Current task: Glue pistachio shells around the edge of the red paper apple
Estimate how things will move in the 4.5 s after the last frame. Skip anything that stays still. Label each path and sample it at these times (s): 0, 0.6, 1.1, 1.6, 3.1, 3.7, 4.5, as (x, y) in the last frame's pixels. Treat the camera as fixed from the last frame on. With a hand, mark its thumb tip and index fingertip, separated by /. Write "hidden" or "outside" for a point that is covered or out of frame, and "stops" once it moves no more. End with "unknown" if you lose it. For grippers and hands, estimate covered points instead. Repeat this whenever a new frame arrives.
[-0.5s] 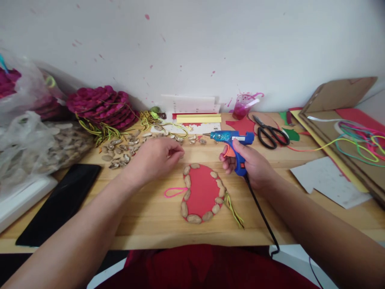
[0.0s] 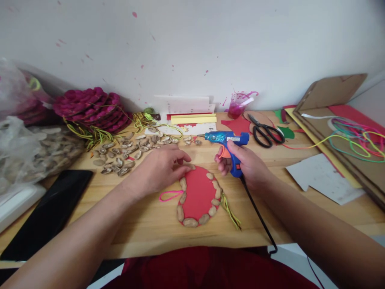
left hand: (187, 166)/(189, 163) (183, 155)/(185, 158) (184, 155)/(175, 165) (178, 158)/(182, 161) (152, 144)/(157, 146) (39, 57)/(85, 90) (156, 128)/(159, 136)
right hand: (226, 139)/(221, 155) (226, 139)/(221, 155) (225, 139)/(221, 155) (224, 142)/(222, 152) (233, 135)/(223, 151) (233, 135)/(223, 150) (232, 138)/(224, 149)

